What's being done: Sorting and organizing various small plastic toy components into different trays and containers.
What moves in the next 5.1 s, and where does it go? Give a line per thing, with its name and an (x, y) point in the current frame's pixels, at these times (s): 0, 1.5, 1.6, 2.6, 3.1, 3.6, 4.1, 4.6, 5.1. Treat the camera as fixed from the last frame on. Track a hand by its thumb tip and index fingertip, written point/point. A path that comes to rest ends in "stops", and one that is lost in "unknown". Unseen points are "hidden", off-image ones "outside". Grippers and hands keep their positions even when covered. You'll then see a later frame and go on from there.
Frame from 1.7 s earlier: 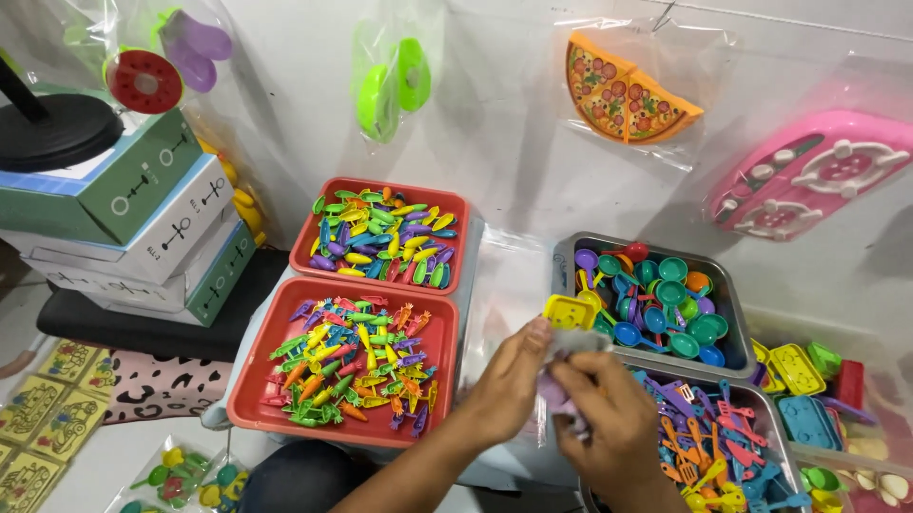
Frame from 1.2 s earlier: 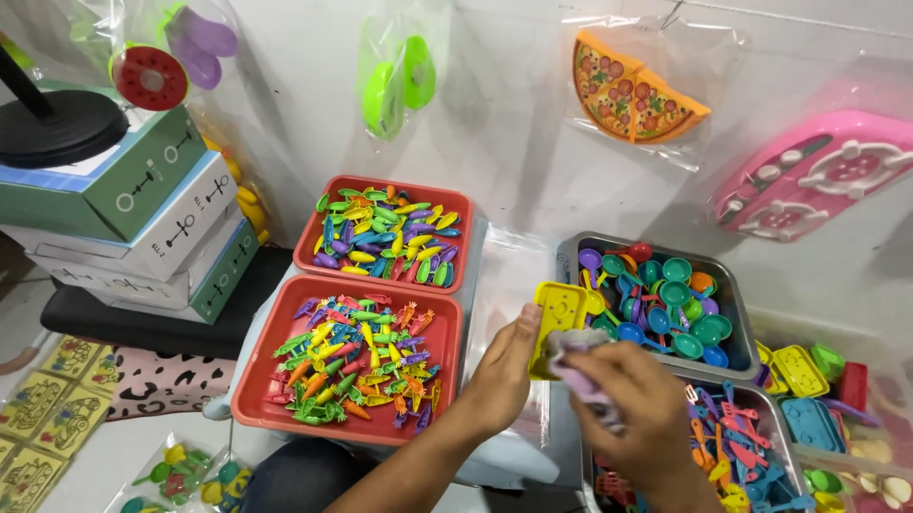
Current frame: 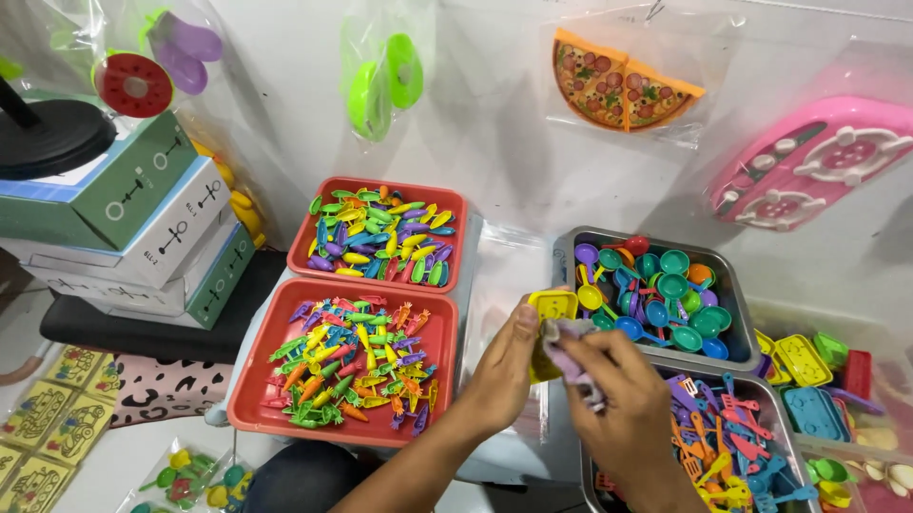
yellow toy stove: (551, 331) (542, 335) (546, 339) (549, 350) (546, 327) (517, 368) (521, 358) (492, 310) (478, 324)
purple and grey cloth: (572, 359) (590, 346) (598, 336) (585, 330) (636, 330) (632, 329) (628, 320) (635, 321) (577, 347)
left hand: (525, 312)/(558, 302) (515, 305)/(539, 304) (523, 309)/(536, 302) (551, 337)/(544, 304) (542, 329)/(541, 294) (539, 387)/(535, 343) (536, 365)/(534, 357) (533, 372)/(533, 335) (588, 353)/(582, 338)
right hand: (565, 380)/(556, 341) (580, 371)/(575, 332) (593, 369)/(585, 325) (566, 357)/(571, 339) (627, 331)/(640, 313) (653, 320)/(652, 296) (651, 321)/(646, 301) (648, 316)/(649, 300) (578, 359)/(589, 340)

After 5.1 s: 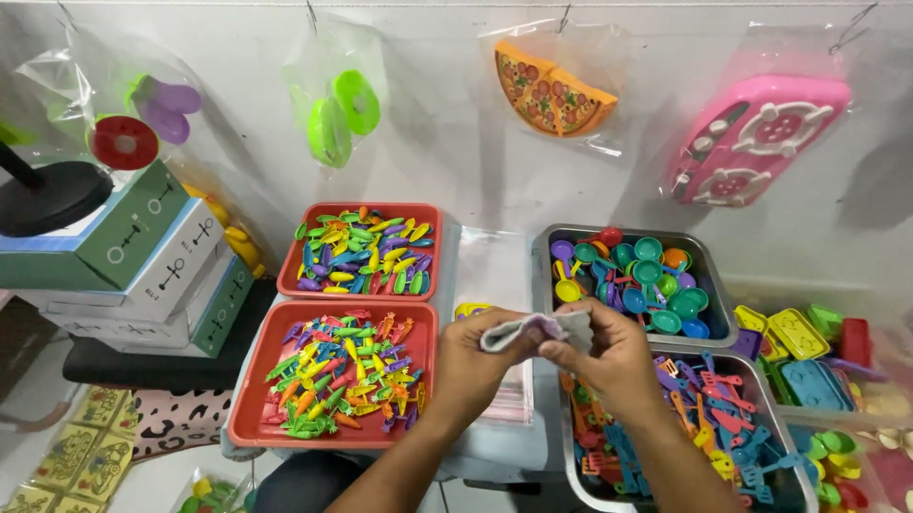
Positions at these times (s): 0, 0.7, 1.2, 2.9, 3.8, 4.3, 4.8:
purple and grey cloth: (536, 333) (542, 337) (527, 358) (446, 299) (444, 306) (497, 315) (499, 343)
orange toy pot: hidden hidden hidden hidden (473, 316) (556, 321) (529, 345)
left hand: (546, 338)/(540, 325) (522, 356)/(503, 341) (532, 353)/(519, 318) (422, 270)/(429, 254) (444, 308)/(473, 312) (492, 332)/(527, 306) (492, 318)/(526, 321)
right hand: (538, 345)/(549, 326) (567, 328)/(554, 312) (559, 341)/(547, 312) (823, 496)/(826, 500) (471, 342)/(469, 294) (536, 342)/(558, 297) (523, 372)/(528, 321)

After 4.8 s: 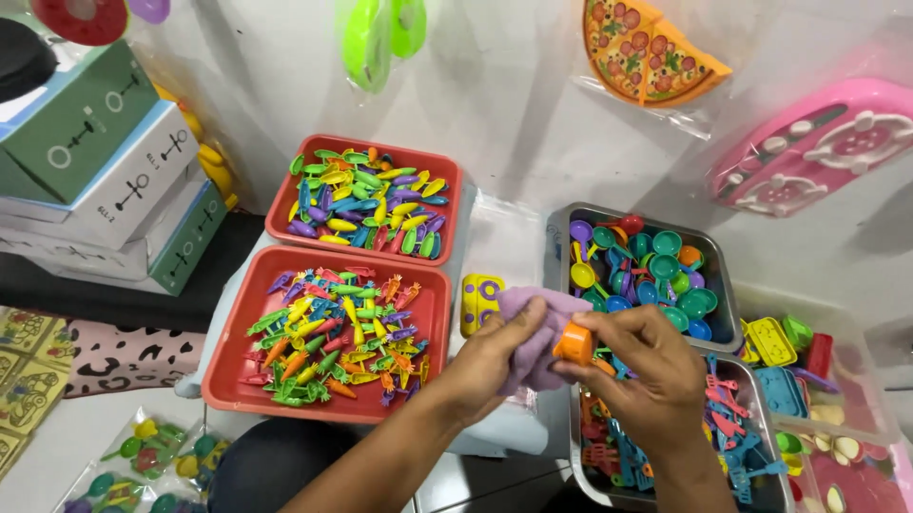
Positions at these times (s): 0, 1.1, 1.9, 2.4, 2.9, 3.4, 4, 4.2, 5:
purple and grey cloth: (536, 335) (552, 305) (544, 331) (543, 327) (533, 315) (515, 311) (548, 334) (547, 328) (469, 256)
orange toy pot: (575, 343) (600, 310) (563, 349) (565, 359) (558, 344) (553, 317) (592, 335) (595, 330) (541, 322)
left hand: (535, 307)/(568, 314) (513, 314)/(563, 295) (543, 321)/(576, 337) (537, 322)/(571, 334) (528, 323)/(554, 334) (514, 318)/(533, 298) (548, 356)/(560, 335) (552, 353)/(555, 309) (430, 243)/(477, 223)
right hand: (560, 370)/(582, 318) (578, 340)/(605, 293) (550, 387)/(562, 337) (563, 345)/(566, 333) (549, 377)/(550, 329) (548, 362)/(556, 336) (622, 326)/(593, 324) (629, 330)/(597, 323) (542, 349)/(543, 341)

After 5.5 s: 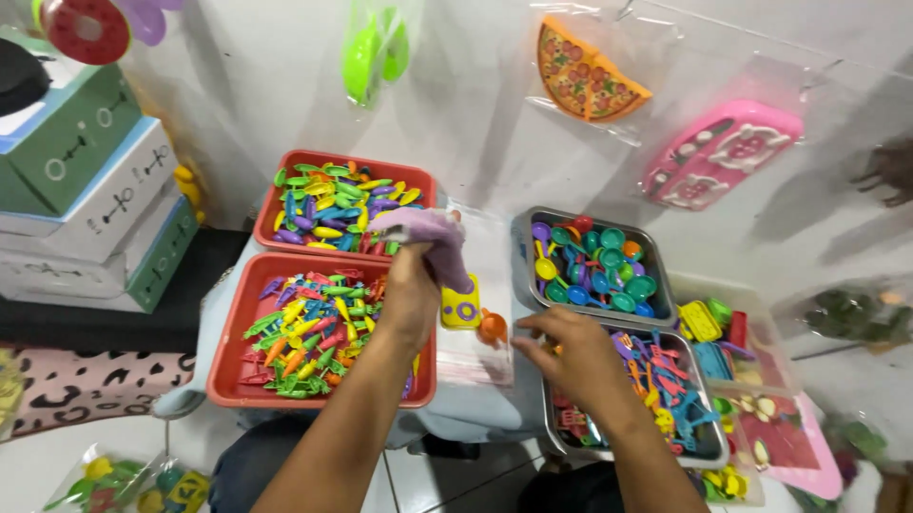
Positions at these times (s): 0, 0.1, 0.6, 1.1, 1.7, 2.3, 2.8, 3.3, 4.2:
purple and grey cloth: (428, 239) (424, 240) (505, 295) (488, 297) (452, 249) (499, 272) (538, 312) (568, 350) (542, 305)
teal toy frying pan: hidden hidden hidden hidden (622, 265) (629, 254) (570, 292) (564, 290) (552, 288)
left hand: (430, 227)/(444, 239) (443, 263)/(449, 250) (512, 290)/(518, 290) (474, 253)/(476, 263) (400, 229)/(422, 229) (503, 258)/(508, 269) (503, 324)/(521, 319) (554, 346)/(550, 334) (541, 302)/(556, 305)
right hand: (518, 346)/(516, 331) (551, 337)/(552, 325) (510, 328)/(512, 298) (587, 288)/(596, 275) (614, 273)/(632, 263) (644, 256)/(628, 243) (586, 314)/(580, 302) (582, 358)/(584, 363) (566, 338)/(565, 302)

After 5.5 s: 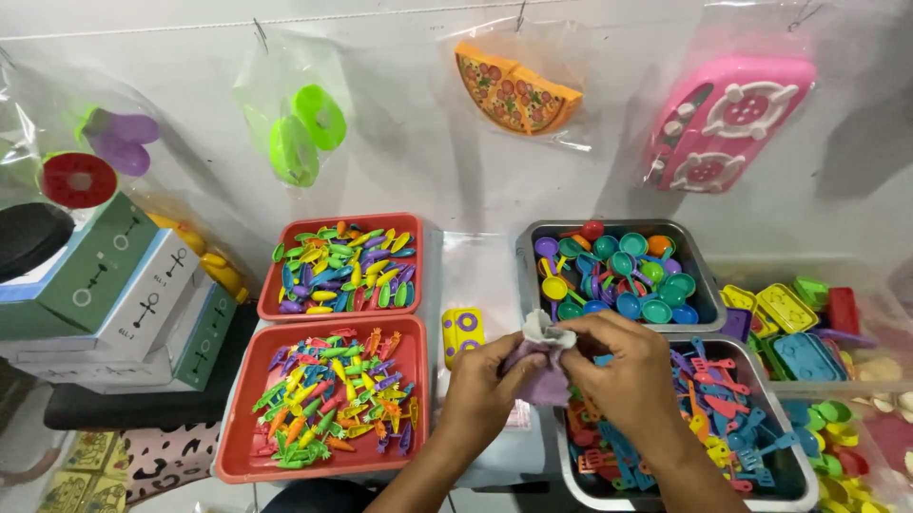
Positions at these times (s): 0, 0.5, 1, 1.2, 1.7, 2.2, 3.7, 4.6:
purple and grey cloth: (541, 362) (544, 378) (378, 300) (381, 299) (410, 295) (427, 300) (473, 313) (495, 372)
teal toy frying pan: hidden (575, 324) (520, 346) (477, 329) (474, 320) stops
blue toy utensil set: hidden hidden hidden hidden hidden hidden (626, 400) (519, 363)
left hand: (539, 361)/(539, 351) (541, 373)/(543, 374) (317, 280)/(361, 277) (320, 276)/(370, 268) (383, 290)/(396, 278) (400, 293)/(414, 283) (445, 301)/(464, 295) (515, 369)/(496, 383)
right hand: (561, 354)/(558, 326) (588, 328)/(586, 311) (518, 338)/(513, 330) (480, 324)/(476, 318) (612, 328)/(622, 387) (640, 368)/(648, 351) (658, 402)/(653, 384) (512, 341)/(510, 321)

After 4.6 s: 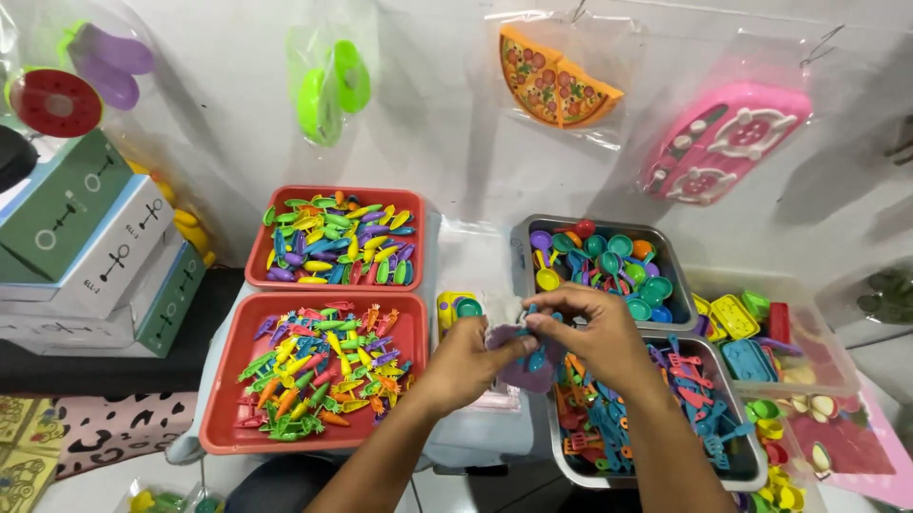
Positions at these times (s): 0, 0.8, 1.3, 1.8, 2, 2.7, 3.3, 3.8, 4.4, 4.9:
purple and grey cloth: (519, 353) (535, 341) (549, 362) (551, 362) (547, 356) (542, 335) (541, 328) (531, 321) (530, 325) (518, 319)
blue toy utensil set: (536, 346) (569, 333) (564, 357) (559, 381) (557, 390) (587, 354) (574, 294) (568, 297) (569, 288) (561, 290)
left hand: (539, 351)/(520, 363) (534, 360)/(545, 357) (538, 347)/(530, 356) (540, 349)/(542, 360) (543, 349)/(547, 342) (540, 334)/(534, 335) (538, 320)/(523, 338) (519, 294)/(520, 330) (525, 312)/(509, 335) (504, 308)/(519, 309)
right hand: (531, 324)/(529, 305) (578, 310)/(573, 293) (566, 326)/(559, 314) (566, 330)/(557, 323) (568, 339)/(554, 325) (584, 316)/(580, 305) (579, 306)/(580, 300) (574, 311)/(576, 303) (560, 324)/(569, 310) (544, 335)/(561, 320)

